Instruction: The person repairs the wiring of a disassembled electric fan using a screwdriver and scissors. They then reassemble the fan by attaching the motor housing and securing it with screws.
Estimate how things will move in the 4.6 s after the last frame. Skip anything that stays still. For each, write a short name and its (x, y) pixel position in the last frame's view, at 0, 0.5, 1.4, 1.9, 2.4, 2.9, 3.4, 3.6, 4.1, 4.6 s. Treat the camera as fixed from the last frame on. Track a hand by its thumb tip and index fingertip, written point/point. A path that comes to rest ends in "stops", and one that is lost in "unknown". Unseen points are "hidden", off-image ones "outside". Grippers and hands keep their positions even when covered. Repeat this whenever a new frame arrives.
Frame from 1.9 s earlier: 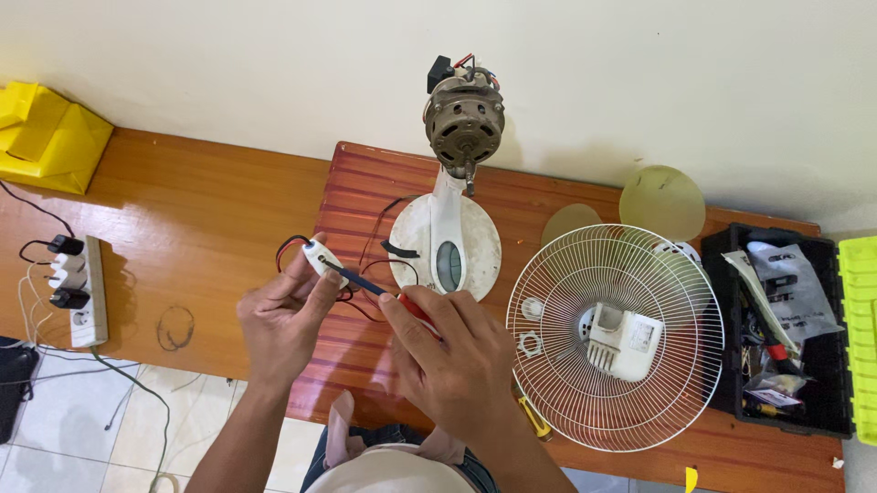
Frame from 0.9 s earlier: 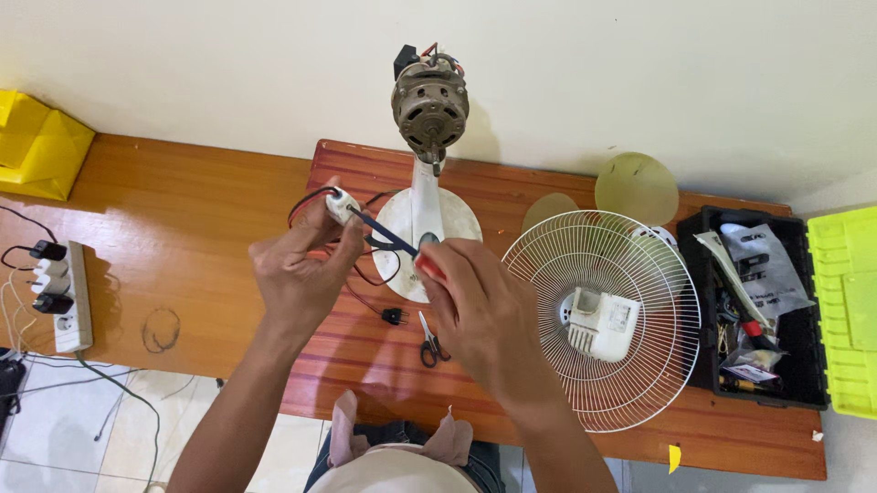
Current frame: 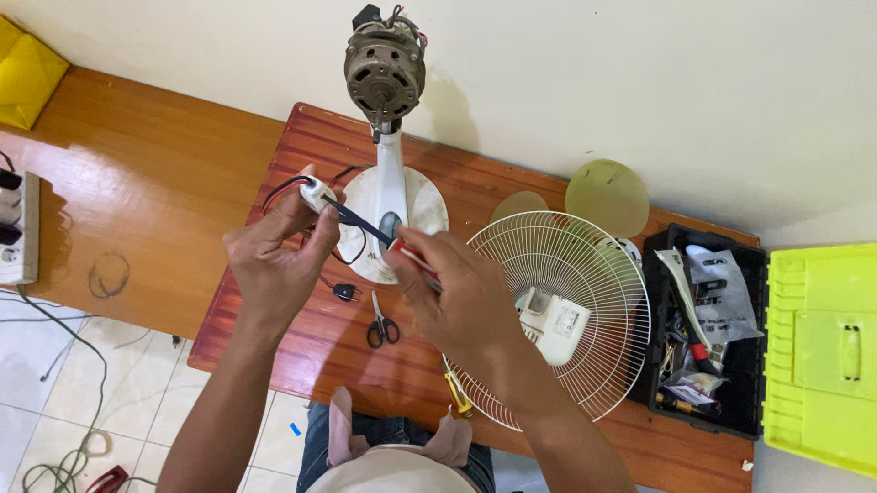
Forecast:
white inline cord switch: (317, 194) (306, 181) (273, 161) (281, 164) (272, 172) (262, 175) (237, 180) (237, 188) (234, 187) (253, 188)
red striped screwdriver: (392, 244) (361, 214) (332, 214) (334, 219) (317, 224) (317, 245) (400, 290) (406, 296) (405, 300) (315, 216)
left hand: (332, 207)/(329, 185) (321, 193)/(305, 161) (288, 172)/(282, 150) (296, 179)/(285, 150) (289, 186)/(279, 152) (282, 185)/(258, 145) (234, 185)/(247, 166) (228, 192)/(250, 176) (229, 192)/(244, 171) (251, 196)/(260, 168)
right hand: (390, 266)/(400, 233) (377, 245)/(372, 210) (328, 235)/(340, 215) (319, 246)/(358, 197) (303, 243)/(322, 219) (336, 233)/(319, 258) (405, 303)/(404, 291) (417, 308)/(413, 306) (412, 310)/(413, 305) (283, 225)/(291, 215)

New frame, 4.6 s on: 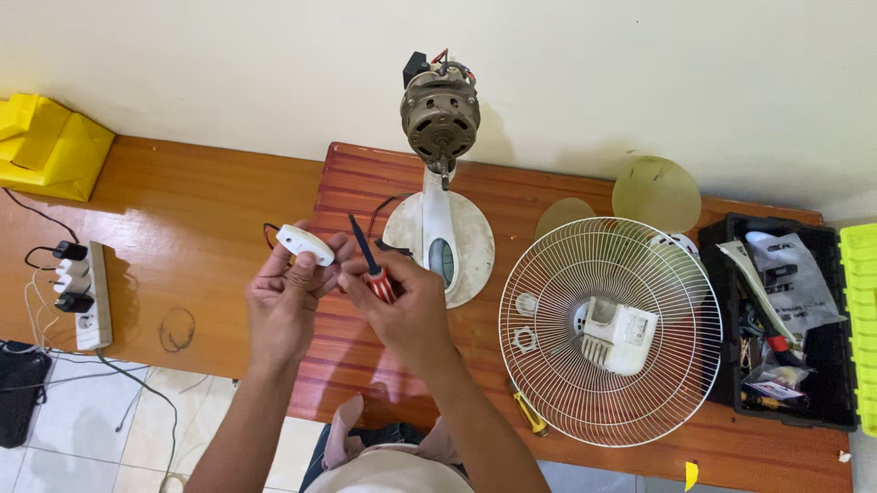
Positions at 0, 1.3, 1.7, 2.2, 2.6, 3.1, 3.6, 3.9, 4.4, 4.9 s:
white inline cord switch: (306, 245) (319, 245) (316, 246) (312, 250) (315, 251) (312, 258) (257, 245) (262, 247) (277, 244) (270, 237)
red striped screwdriver: (373, 267) (362, 261) (376, 256) (363, 258) (363, 254) (371, 254) (342, 286) (340, 285) (348, 281) (349, 277)
left hand: (306, 255)/(308, 223) (324, 254)/(327, 223) (320, 259)/(322, 227) (320, 261)/(316, 226) (319, 266)/(319, 231) (327, 277)/(311, 233) (279, 260)/(255, 219) (282, 262)/(257, 220) (299, 265)/(260, 216) (291, 253)/(250, 213)
right hand: (344, 282)/(349, 270) (334, 267)/(346, 255) (336, 270)/(345, 259) (332, 271)/(347, 257) (334, 274)/(346, 260) (333, 281)/(338, 260) (361, 316)/(358, 285) (360, 319)/(355, 283) (365, 320)/(358, 275) (349, 292)/(356, 269)

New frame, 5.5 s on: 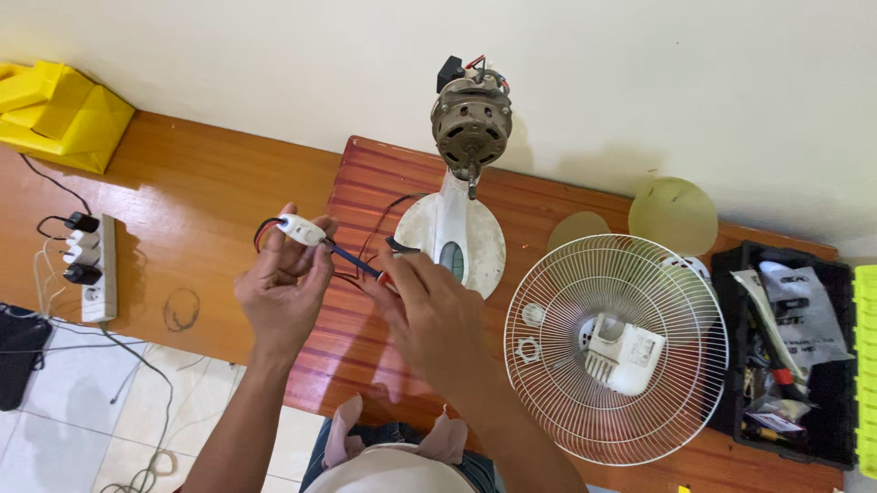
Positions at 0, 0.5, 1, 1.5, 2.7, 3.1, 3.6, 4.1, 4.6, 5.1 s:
white inline cord switch: (302, 230) (306, 227) (318, 227) (315, 234) (330, 241) (327, 241) (321, 244) (333, 247) (333, 250) (323, 271)
red striped screwdriver: (378, 275) (385, 272) (384, 280) (378, 280) (373, 283) (372, 282) (379, 285) (373, 275) (385, 293) (382, 294)
left hand: (320, 247)/(285, 205) (326, 247)/(292, 203) (335, 245)/(306, 203) (334, 249)/(311, 210) (345, 253)/(329, 219) (344, 256)/(327, 216) (332, 254)/(326, 219) (345, 260)/(330, 225) (345, 259)/(340, 233) (328, 278)/(340, 240)
right hand: (370, 288)/(383, 267) (374, 294)/(395, 260) (373, 301)/(393, 272) (382, 302)/(389, 277) (388, 294)/(385, 287) (377, 297)/(375, 294) (386, 311)/(387, 275) (393, 325)/(383, 282) (393, 295)/(380, 287) (347, 317)/(365, 260)

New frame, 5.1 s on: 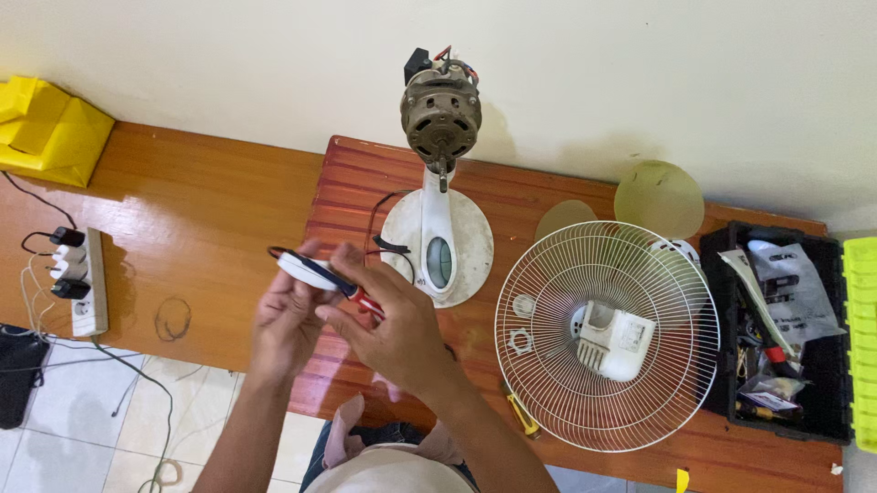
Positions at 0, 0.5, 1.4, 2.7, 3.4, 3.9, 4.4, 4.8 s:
white inline cord switch: (304, 271) (288, 297) (289, 361) stops
red striped screwdriver: (352, 292) (437, 294) (462, 298) (454, 304) stops
black plug with cord: hidden (396, 315) (395, 315) (366, 285) (181, 272) (93, 288) (87, 305) (92, 307)
white power strip: (89, 281) (89, 281) (89, 281) (89, 281) (19, 291) (50, 276) stops
left hand: (307, 277)/(319, 239) (284, 294)/(296, 291) (365, 317)/(378, 299) (187, 301)/(189, 297) (90, 318)/(47, 312) (129, 295)/(116, 283) (99, 302)/(92, 299) (108, 302)/(101, 301)
right hand: (321, 316)/(337, 258) (433, 306)/(440, 293) (452, 332)/(456, 318) (367, 288)/(376, 273) (211, 286)/(216, 270) (222, 337)/(218, 314) (311, 325)/(318, 307) (312, 329)/(322, 309)

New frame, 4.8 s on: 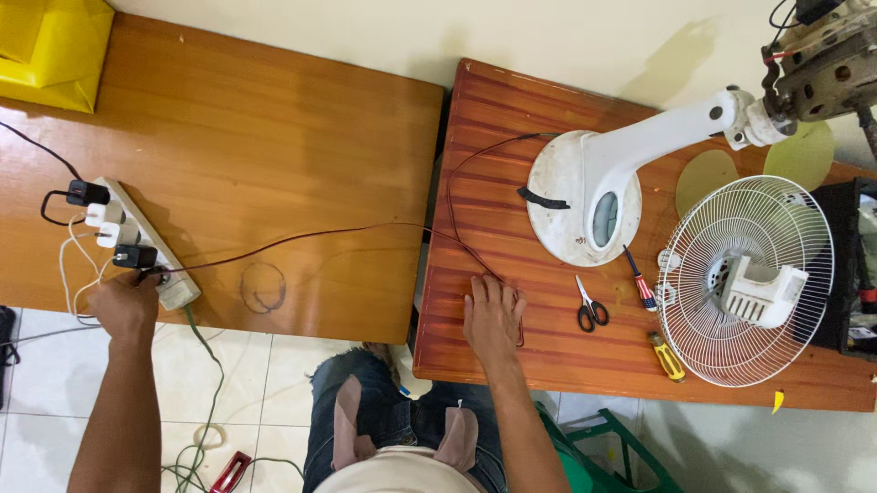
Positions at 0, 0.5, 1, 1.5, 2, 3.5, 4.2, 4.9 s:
black plug with cord: (149, 275) (151, 274) (141, 272) (458, 269) (446, 258) stops
white fan stand with exposed motor: (693, 123) (693, 123) (693, 123) (693, 123) (693, 123) (682, 169) (648, 176) (644, 188)
left hand: (159, 267)/(146, 265) (161, 271)/(142, 268) (151, 270)/(134, 277) (458, 273)/(445, 262) (393, 244)/(360, 233) (658, 419)/(652, 405) (722, 104)/(674, 122) (757, 160)/(729, 144)
right hand: (469, 298)/(476, 277) (471, 298)/(478, 281) (476, 298)/(482, 282) (503, 299)/(507, 282) (578, 297)/(579, 286) (692, 167)/(717, 146) (791, 116)/(719, 115) (792, 165)/(747, 124)

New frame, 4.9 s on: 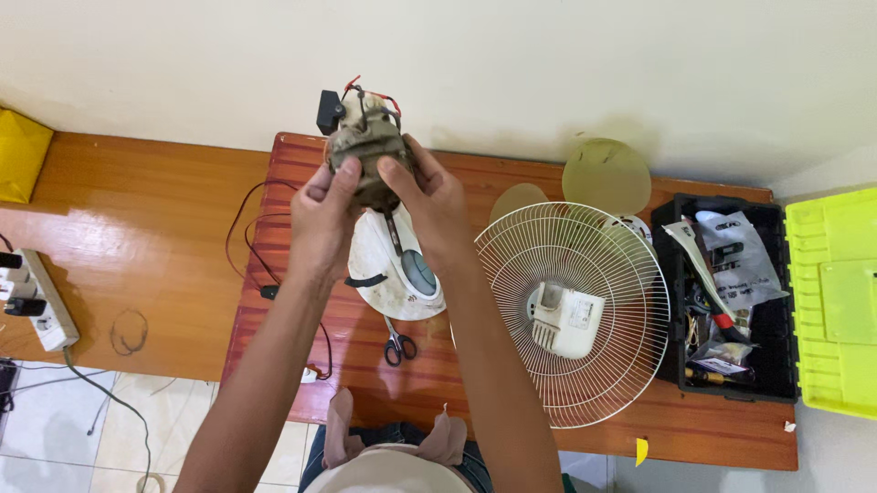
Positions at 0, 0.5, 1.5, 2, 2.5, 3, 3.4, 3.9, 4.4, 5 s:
white plastic motor housing: (566, 319) (566, 319) (495, 305) (447, 319) (320, 303) (324, 299) (338, 309) (341, 319) (346, 313) (349, 321)
thin white plastic rod: hidden hidden hidden (515, 324) (515, 324) (515, 324) (517, 324) (505, 334) (648, 379) (627, 388)
left hand: (351, 163)/(366, 153) (353, 252)/(326, 219) (482, 351)/(449, 276) (433, 369)/(381, 300) (277, 302)/(317, 288) (297, 286)/(315, 282) (321, 290)/(332, 295) (328, 303)/(315, 306) (370, 309)/(339, 289) (451, 322)/(446, 314)
right hand: (387, 162)/(396, 133) (522, 228)/(538, 203) (513, 378)/(545, 268) (451, 360)/(494, 278) (347, 355)/(377, 295) (436, 351)/(452, 336) (488, 333)/(492, 337) (495, 339)/(500, 332) (636, 402)/(636, 398) (620, 401)/(629, 394)

